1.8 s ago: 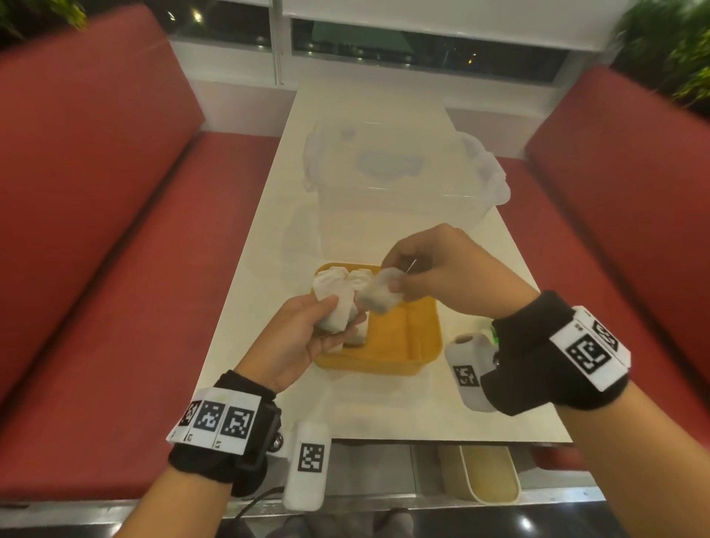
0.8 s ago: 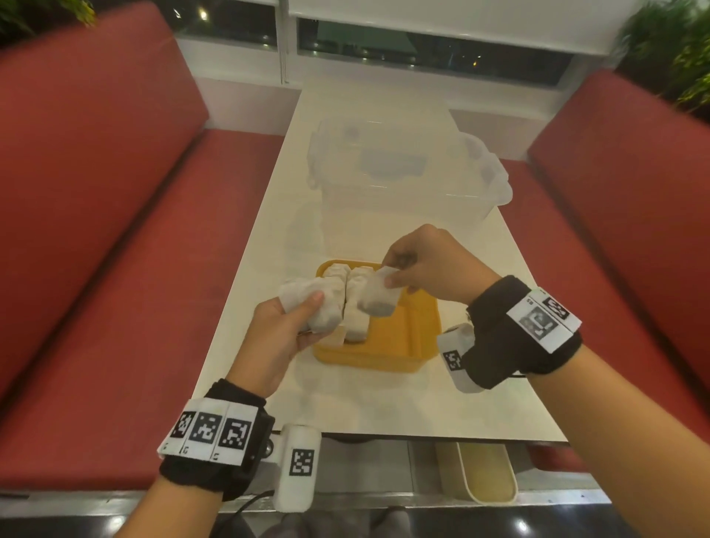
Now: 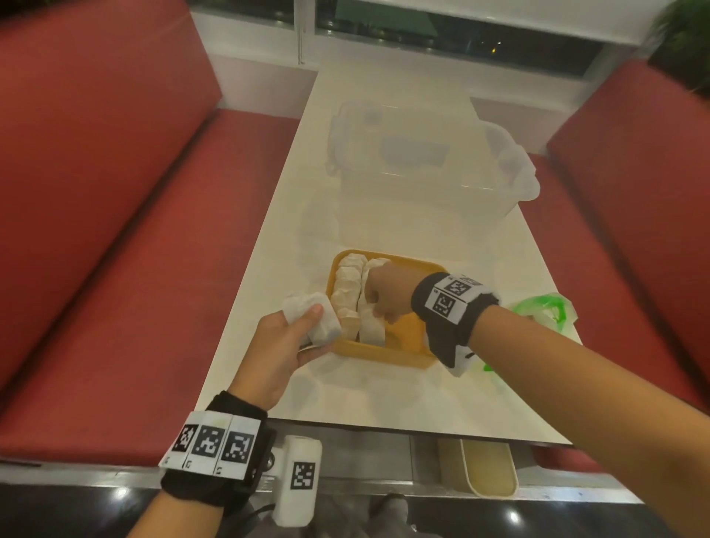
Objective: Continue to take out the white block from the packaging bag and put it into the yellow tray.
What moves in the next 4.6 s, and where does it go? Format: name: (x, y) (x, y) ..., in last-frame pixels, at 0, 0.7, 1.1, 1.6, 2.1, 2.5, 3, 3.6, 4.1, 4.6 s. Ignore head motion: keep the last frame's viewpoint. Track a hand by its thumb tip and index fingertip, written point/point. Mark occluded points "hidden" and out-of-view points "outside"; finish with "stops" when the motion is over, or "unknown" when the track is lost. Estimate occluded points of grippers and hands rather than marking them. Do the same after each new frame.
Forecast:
small handful of white blocks: (313, 317) (324, 318) (338, 305) (296, 312) (300, 315) (326, 306) (371, 308) (363, 321) (367, 319) (370, 319)
white block: hidden hidden (364, 314) (371, 321) (370, 313) (374, 299) hidden hidden hidden hidden
left hand: (316, 304)/(327, 302) (325, 307)/(338, 306) (358, 319)/(365, 303) (303, 301)/(323, 304) (303, 317)/(319, 304) (331, 310)/(342, 305) (318, 303)/(321, 288) (314, 309)/(322, 300) (321, 312)/(327, 303) (325, 312)/(332, 298)
right hand: (382, 310)/(384, 312) (376, 313)/(388, 312) (351, 296)/(350, 284) (375, 320)/(370, 313) (378, 309)/(374, 313) (359, 275)/(361, 275) (382, 303)/(380, 297) (370, 318)/(375, 319) (383, 322)/(390, 318) (377, 312)/(381, 315)

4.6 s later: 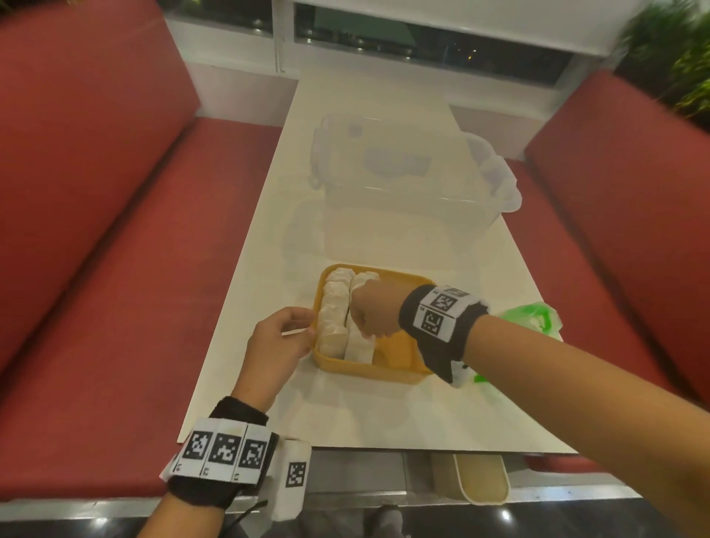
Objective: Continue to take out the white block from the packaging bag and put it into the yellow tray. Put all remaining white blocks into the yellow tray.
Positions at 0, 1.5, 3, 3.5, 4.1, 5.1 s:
small handful of white blocks: (359, 336) (379, 344) stops
green and clear packaging bag: (529, 325) (579, 353) (543, 372) (575, 392) (511, 345) (560, 376)
large handful of white blocks: hidden hidden (550, 342) (570, 341) (527, 363) (543, 344)
left hand: (312, 330)/(319, 316) (530, 364)/(535, 347) (522, 359)/(523, 322) (581, 357)/(599, 346) (538, 344)/(546, 353) (552, 337)/(552, 337)
right hand: (365, 328)/(369, 330) (527, 386)/(528, 405) (564, 348)/(567, 353) (589, 339)/(584, 335) (510, 360)/(505, 345) (561, 312)/(561, 324)

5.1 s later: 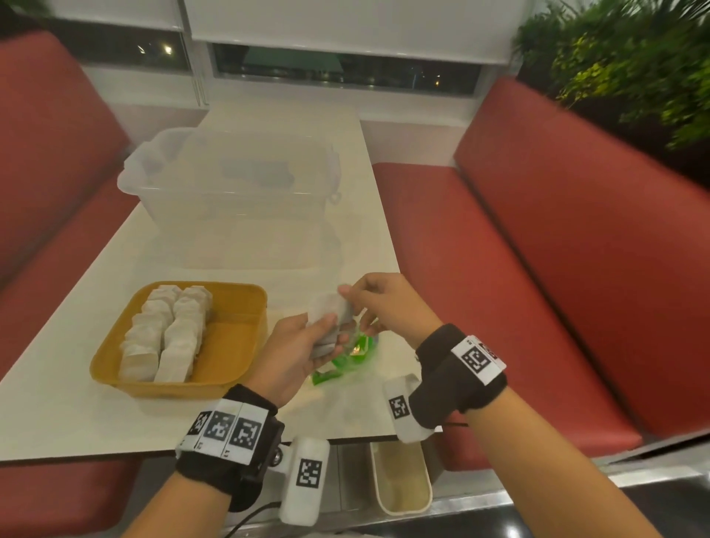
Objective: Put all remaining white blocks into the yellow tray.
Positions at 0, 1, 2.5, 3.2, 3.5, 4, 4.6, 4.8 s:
green and clear packaging bag: (349, 353) (350, 330) (346, 332) (345, 319) (349, 320) (330, 330) stops
large handful of white blocks: (331, 323) (294, 332) (279, 342) (318, 355) (323, 352) (306, 344) (272, 336) (229, 338)
white block: hidden hidden hidden hidden hidden (365, 293) (285, 337) hidden
left hand: (335, 314)/(347, 316) (301, 322)/(314, 321) (295, 317)/(300, 310) (332, 335)/(342, 324) (337, 332)/(343, 320) (314, 320)/(330, 317) (283, 319)/(309, 315) (244, 327)/(258, 318)
right hand: (342, 288)/(353, 302) (357, 321)/(366, 320) (369, 308)/(354, 309) (345, 331)/(342, 332) (346, 338)/(336, 340) (372, 294)/(374, 287) (292, 327)/(296, 318) (236, 305)/(244, 287)

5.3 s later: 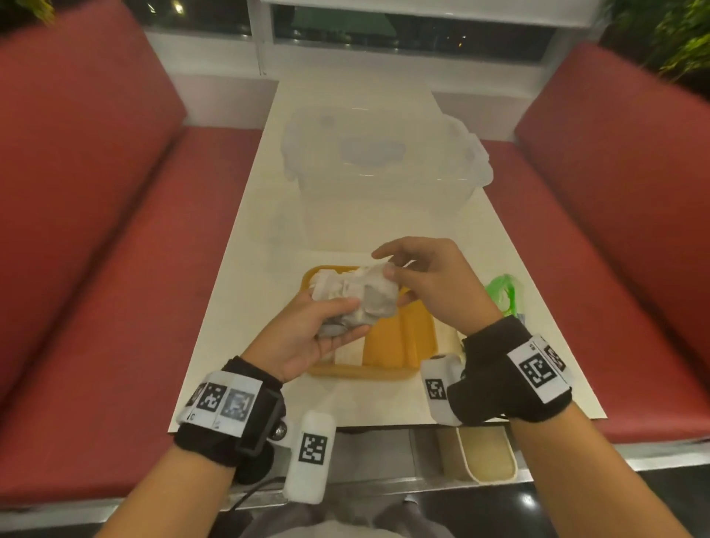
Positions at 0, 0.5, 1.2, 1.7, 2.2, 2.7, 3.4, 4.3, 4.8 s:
large handful of white blocks: (346, 297) (319, 312) (264, 323) (260, 326) (262, 325) (263, 325) (274, 330) (313, 299) (323, 295)
white block: (378, 294) (363, 319) (378, 289) (376, 299) (372, 296) (371, 295) stops
left hand: (361, 297)/(368, 286) (347, 306)/(349, 291) (286, 302)/(291, 299) (277, 305)/(282, 303) (279, 305)/(285, 304) (283, 303)/(289, 302) (296, 315)/(303, 313) (323, 286)/(344, 281) (346, 289)/(362, 280)
right hand: (387, 268)/(375, 258) (366, 293)/(368, 293) (384, 274)/(386, 273) (384, 263)/(378, 270) (380, 259)/(377, 268) (376, 294)/(388, 289) (385, 295)/(388, 296) (336, 261)/(329, 255) (376, 259)/(390, 263)

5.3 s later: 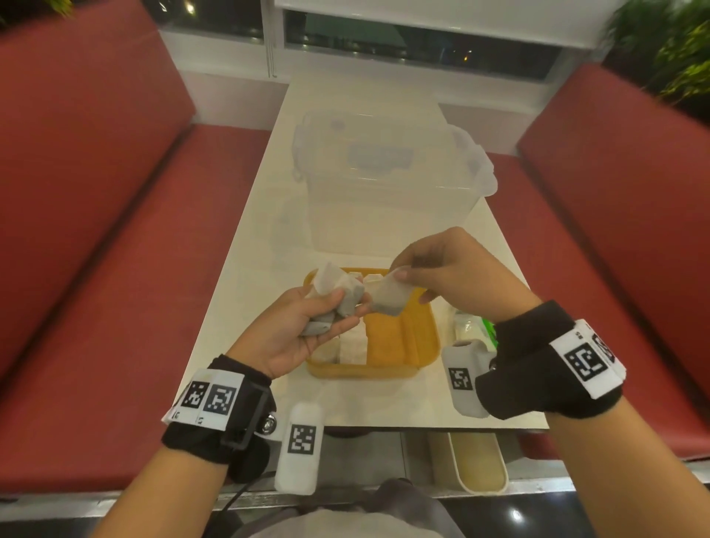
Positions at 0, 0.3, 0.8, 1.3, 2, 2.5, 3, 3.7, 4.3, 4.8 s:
large handful of white blocks: (332, 297) (330, 299) (324, 303) (322, 291) (332, 296) (334, 292) (315, 277) (330, 281) (301, 290) (285, 300)
white block: (388, 293) (368, 321) (360, 333) (363, 301) (398, 278) (354, 291) (384, 294) (368, 280) (383, 293) (374, 309)
left hand: (344, 289)/(360, 286) (345, 286)/(359, 291) (338, 277)/(360, 294) (329, 273)/(354, 272) (357, 286)/(359, 282) (371, 294)/(363, 282) (352, 282)/(345, 260) (362, 284)/(355, 281) (333, 297)/(327, 282) (316, 303)/(313, 291)
right hand: (398, 271)/(390, 276) (367, 295)/(367, 293) (356, 309)/(351, 312) (370, 285)/(369, 286) (415, 262)/(410, 265) (363, 281)/(365, 290) (390, 267)/(386, 267) (377, 260)/(366, 261) (394, 278)/(386, 281) (379, 281)/(374, 283)

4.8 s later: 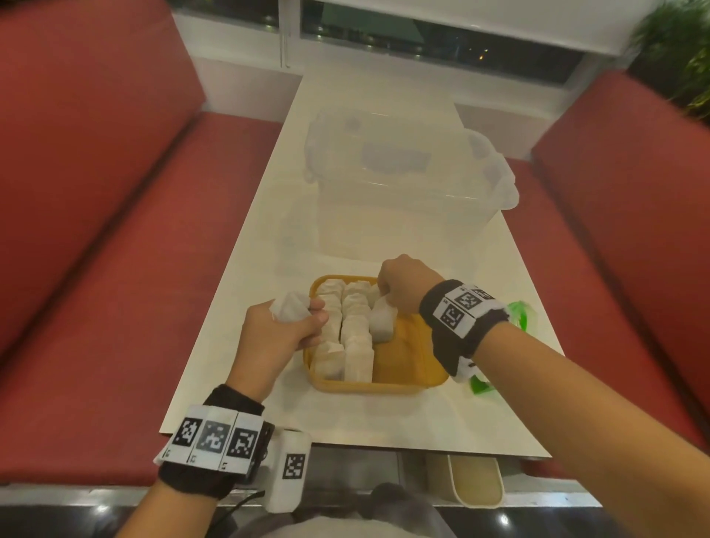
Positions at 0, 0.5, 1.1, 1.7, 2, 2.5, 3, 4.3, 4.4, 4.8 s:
large handful of white blocks: (291, 310) (301, 305) (294, 302) (294, 298) (297, 301) (302, 311) (315, 313) (333, 325) (333, 327) (326, 330)
left hand: (323, 315)/(320, 301) (331, 312)/(330, 300) (325, 308)/(323, 297) (323, 305)/(323, 298) (327, 305)/(326, 299) (314, 286)/(331, 292) (320, 298)/(343, 297) (348, 267)/(380, 280) (365, 290)/(379, 288) (344, 295)/(365, 299)
right hand: (389, 291)/(384, 293) (386, 296)/(375, 291) (387, 283)/(383, 283) (387, 285)/(383, 289) (379, 282)/(379, 289) (385, 277)/(387, 283) (378, 280)/(375, 282) (374, 268)/(378, 268) (373, 271)/(378, 270) (384, 270)/(387, 275)

